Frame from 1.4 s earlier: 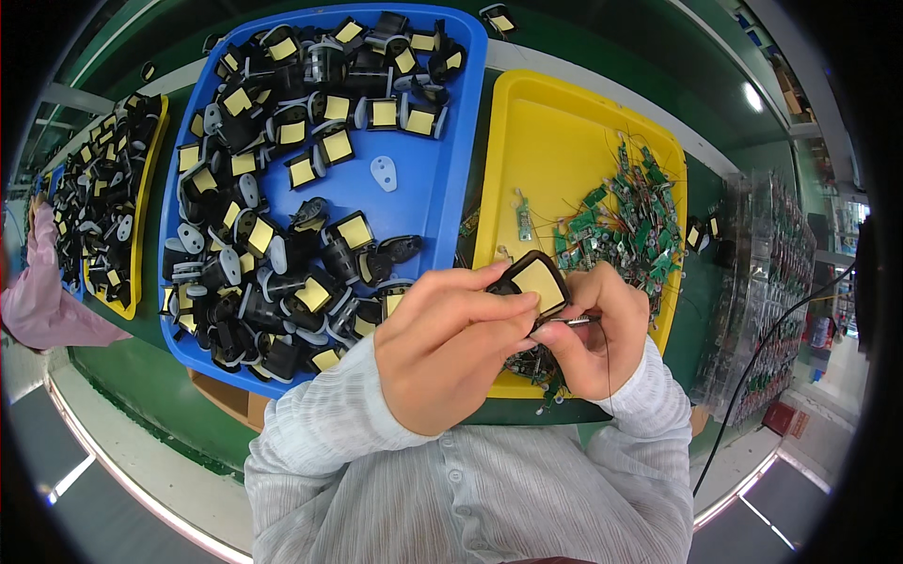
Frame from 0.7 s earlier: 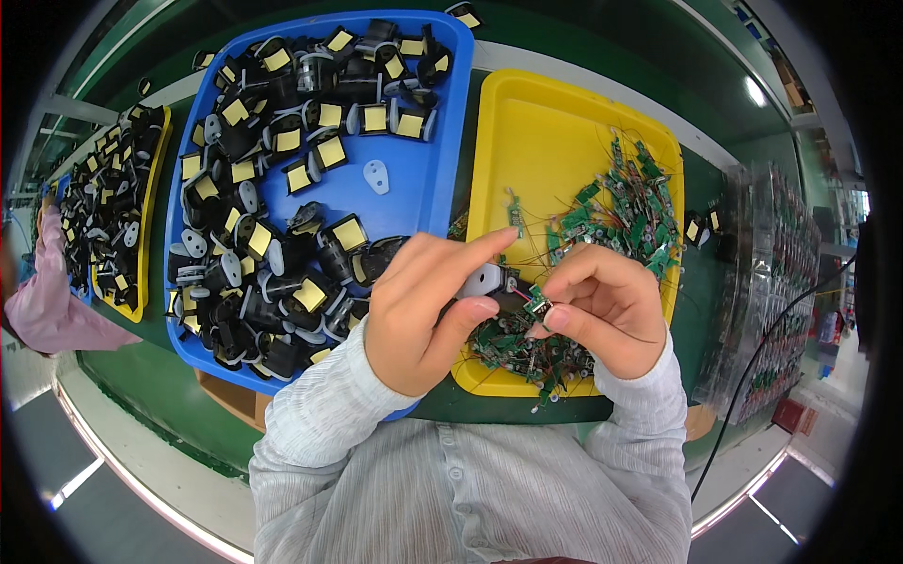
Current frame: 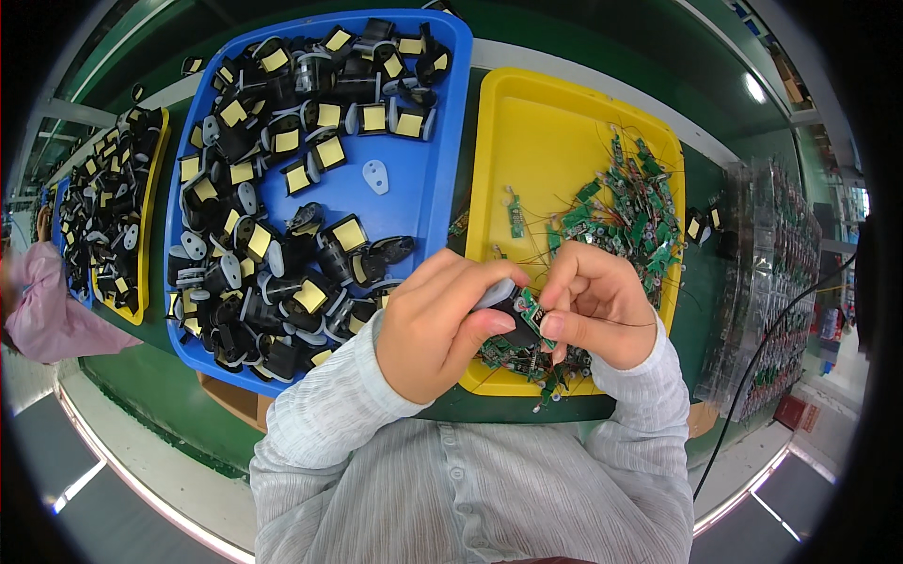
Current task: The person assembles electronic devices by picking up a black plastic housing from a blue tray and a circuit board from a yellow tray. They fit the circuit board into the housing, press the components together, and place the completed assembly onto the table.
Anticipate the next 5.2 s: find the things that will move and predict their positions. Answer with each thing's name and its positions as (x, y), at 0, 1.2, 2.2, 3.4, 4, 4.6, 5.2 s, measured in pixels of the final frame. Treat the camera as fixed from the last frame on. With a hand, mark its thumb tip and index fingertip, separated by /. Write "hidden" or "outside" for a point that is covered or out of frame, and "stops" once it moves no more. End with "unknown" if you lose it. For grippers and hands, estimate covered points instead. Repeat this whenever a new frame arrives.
black plastic housing with yellow pad: (508, 313) (484, 291) (444, 280) (468, 22) stops
green circuit board with wires: (532, 310) (502, 306) (515, 290) hidden hidden hidden hidden
black plastic housing with yellow pad: hidden hidden hidden (419, 224) (505, 270) (518, 271) (519, 288)
green circuit board with wires: (515, 216) (515, 216) (515, 216) (520, 212) (534, 297) (548, 312) (551, 317)
left hand: (510, 314)/(510, 275) (457, 312)/(508, 243) (508, 303)/(507, 237) (420, 237)/(401, 150) (489, 313)/(488, 229) (508, 338)/(494, 297) (507, 352)/(500, 321)
right hand: (544, 321)/(551, 305) (510, 320)/(525, 313) (518, 308)/(523, 284) (520, 219)/(537, 204) (529, 301)/(529, 297) (509, 313)/(542, 304) (513, 331)/(540, 315)

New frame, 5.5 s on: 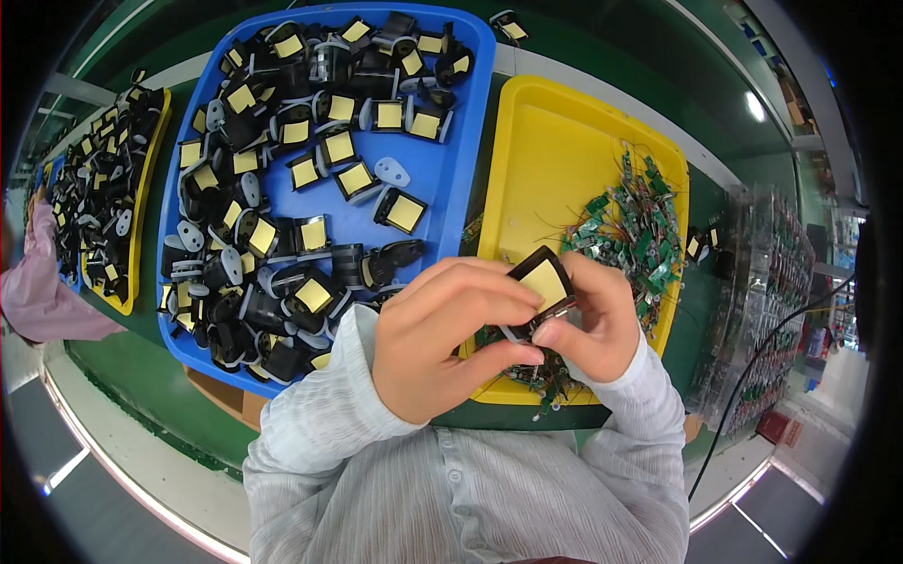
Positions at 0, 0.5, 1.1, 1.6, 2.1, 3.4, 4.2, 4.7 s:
black plastic housing with yellow pad: (542, 286) (508, 300) (521, 317) (518, 323) (513, 320) (512, 296) (495, 300) (582, 72)
green circuit board with wires: (559, 313) (556, 318) (555, 327) (546, 332) (536, 340) (521, 314) (516, 310) hidden
left hand: (527, 345)/(526, 312) (511, 316)/(512, 256) (524, 333)/(515, 281) (526, 338)/(516, 283) (521, 341)/(513, 281) (512, 328)/(534, 242) (509, 315)/(524, 262) (448, 257)/(414, 213)
right hand: (524, 329)/(549, 312) (562, 325)/(558, 305) (561, 334)/(566, 305) (553, 346)/(566, 322) (537, 341)/(535, 336) (524, 328)/(539, 319) (515, 323)/(519, 302) (613, 105)/(612, 93)

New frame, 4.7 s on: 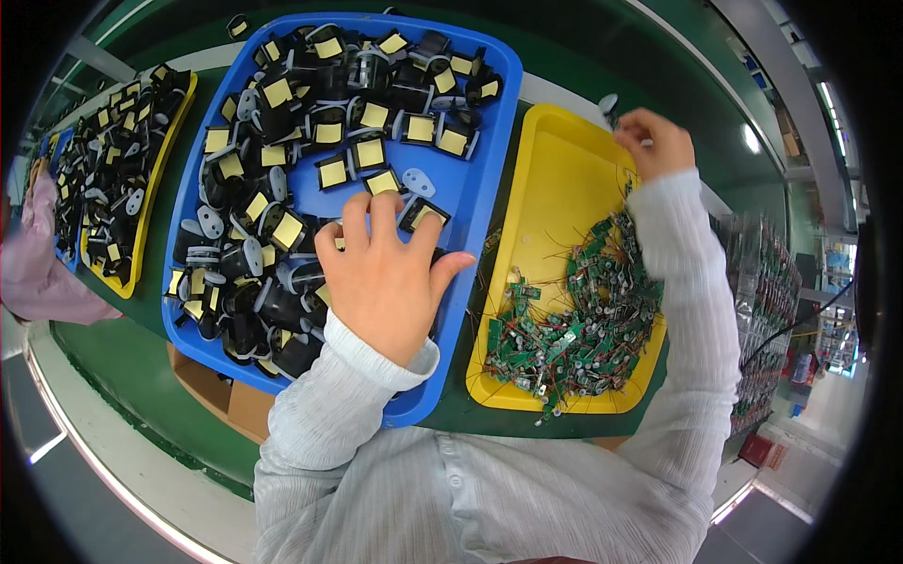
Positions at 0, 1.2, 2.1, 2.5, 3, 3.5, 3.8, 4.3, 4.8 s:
black plastic housing with yellow pad: (611, 111) (538, 59) (538, 59) (538, 59) (538, 59) (538, 59) (538, 59) hidden hidden
black plastic housing with yellow pad: (425, 219) (475, 247) (512, 264) (517, 268) (547, 280) (551, 275) (550, 272) (553, 274) (556, 296)
green circuit board with wires: hidden hidden (590, 203) (586, 214) (581, 325) (561, 313) (569, 318) (575, 318) (576, 327)
left hand: (470, 266)/(441, 223) (462, 247)/(465, 237) (491, 259)/(499, 260) (496, 265)/(500, 266) (531, 322)/(531, 280) (533, 324)/(534, 287) (529, 324)/(531, 290) (527, 325)/(534, 294) (528, 346)/(543, 322)
right hand: (622, 137)/(622, 125) (619, 217)/(627, 207) (608, 213)/(616, 195) (576, 222)/(580, 212) (584, 326)/(557, 329) (547, 318)/(559, 309) (543, 316)/(557, 307) (546, 318)/(571, 311) (548, 337)/(565, 324)

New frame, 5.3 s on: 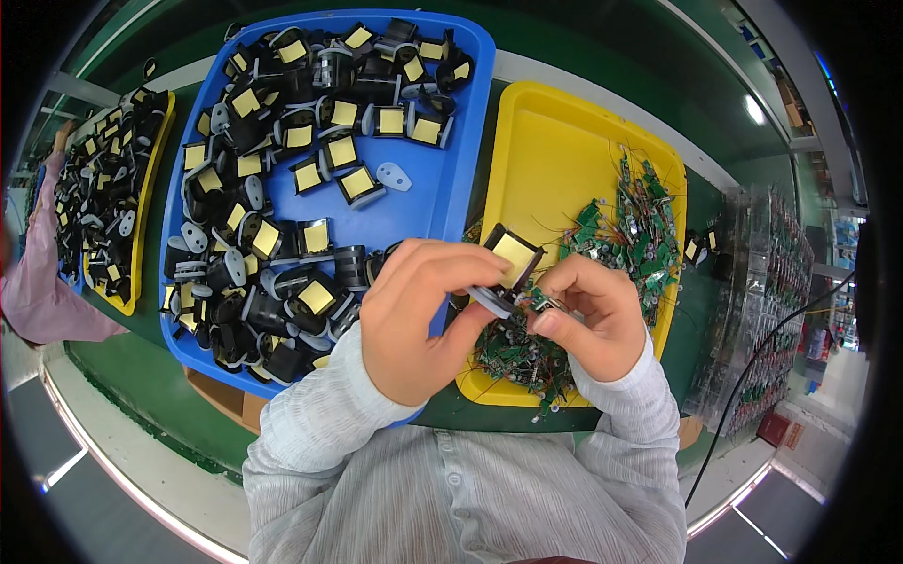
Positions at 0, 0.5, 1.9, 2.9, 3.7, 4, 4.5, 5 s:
black plastic housing with yellow pad: (509, 264) (515, 315) (510, 327) (498, 299) (499, 297) (584, 38) (552, 40) (552, 40)
green circuit board with wires: (539, 302) (554, 306) (535, 333) (507, 312) (528, 307) hidden hidden hidden
black plastic housing with yellow pad: (358, 183) (358, 183) (358, 183) (358, 183) (358, 183) (358, 183) (395, 198) (440, 225)
left hand: (488, 304)/(498, 271) (507, 317)/(517, 255) (509, 333)/(516, 285) (472, 318)/(523, 253) (510, 310)/(521, 250) (407, 222)/(384, 191) (410, 228)/(388, 221) (443, 244)/(423, 210)
right hand: (526, 324)/(541, 305) (559, 317)/(559, 294) (534, 349)/(533, 332) (516, 329)/(526, 320) (541, 309)/(544, 291) (606, 67)/(608, 60) (641, 100)/(636, 87) (630, 219)/(641, 208)

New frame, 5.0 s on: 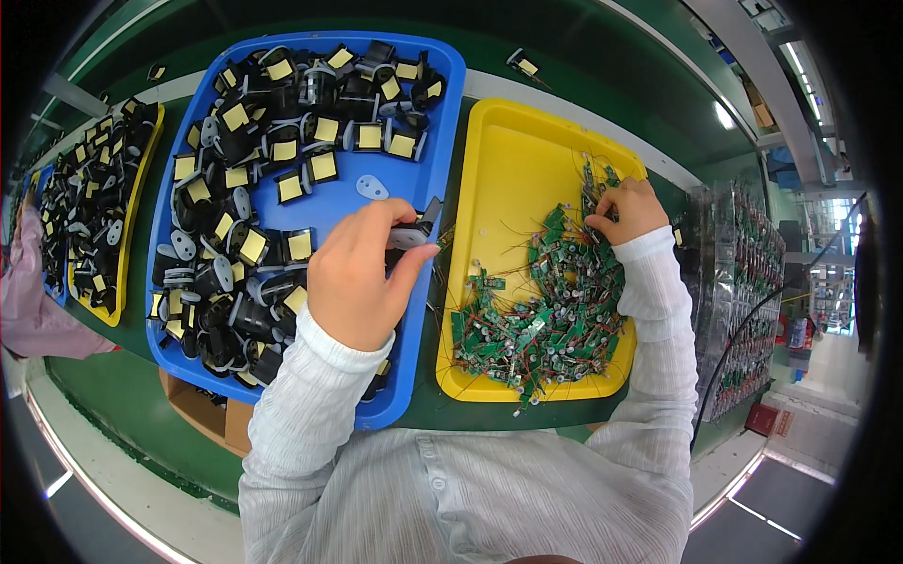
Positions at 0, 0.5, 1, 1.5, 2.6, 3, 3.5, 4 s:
black plastic housing with yellow pad: (420, 228) (460, 242) (470, 259) (500, 258) (503, 267) (486, 254) (495, 291) (498, 299)
green circuit board with wires: hidden (573, 239) (483, 295) (525, 306) (521, 308) (501, 299) (513, 296) (510, 307)
left hand: (423, 246)/(405, 214) (454, 271)/(444, 237) (452, 309)/(447, 273) (482, 316)/(480, 274) (490, 335)/(493, 304) (456, 298)/(468, 262) (480, 297)/(486, 243) (490, 306)/(493, 270)
right hand: (599, 223)/(608, 212) (574, 245)/(577, 234) (476, 305)/(490, 290) (505, 308)/(516, 299) (496, 318)/(512, 305) (508, 309)/(507, 296) (528, 308)/(526, 288) (521, 319)/(527, 301)

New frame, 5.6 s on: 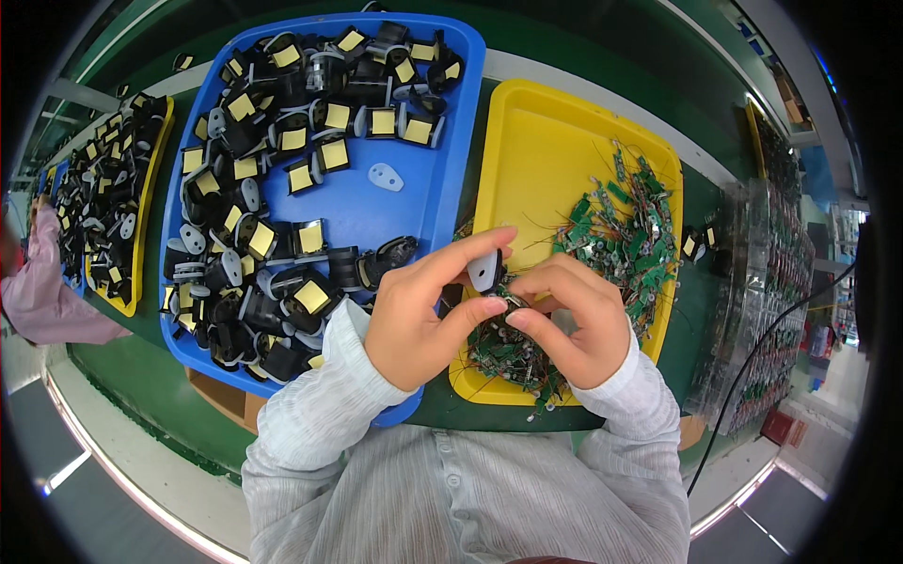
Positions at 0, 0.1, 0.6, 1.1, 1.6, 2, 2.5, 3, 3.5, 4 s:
black plastic housing with yellow pad: (487, 275) (488, 273) (594, 151) (589, 63) stops
black plastic housing with yellow pad: (333, 155) (333, 155) (333, 155) (353, 167) (371, 177) (432, 194) (475, 230) (509, 266) (520, 260) (516, 261)
green circuit board with wires: hidden hidden hidden hidden hidden hidden (588, 174) (556, 283) (531, 288) (527, 305)
left hand: (497, 305)/(503, 233) (500, 300)/(498, 226) (454, 221)/(439, 170) (362, 171)/(349, 151) (349, 191)/(344, 179) (425, 221)/(406, 186) (468, 268)/(458, 225) (505, 304)/(496, 263) (507, 310)/(504, 270) (505, 322)/(511, 289)
right hand: (517, 320)/(520, 301) (515, 314)/(515, 289) (605, 185)/(609, 169) (622, 91)/(626, 84) (602, 206)/(610, 198) (600, 195)/(608, 185) (590, 177)/(601, 164) (541, 299)/(541, 276) (524, 291)/(516, 283) (518, 308)/(539, 311)

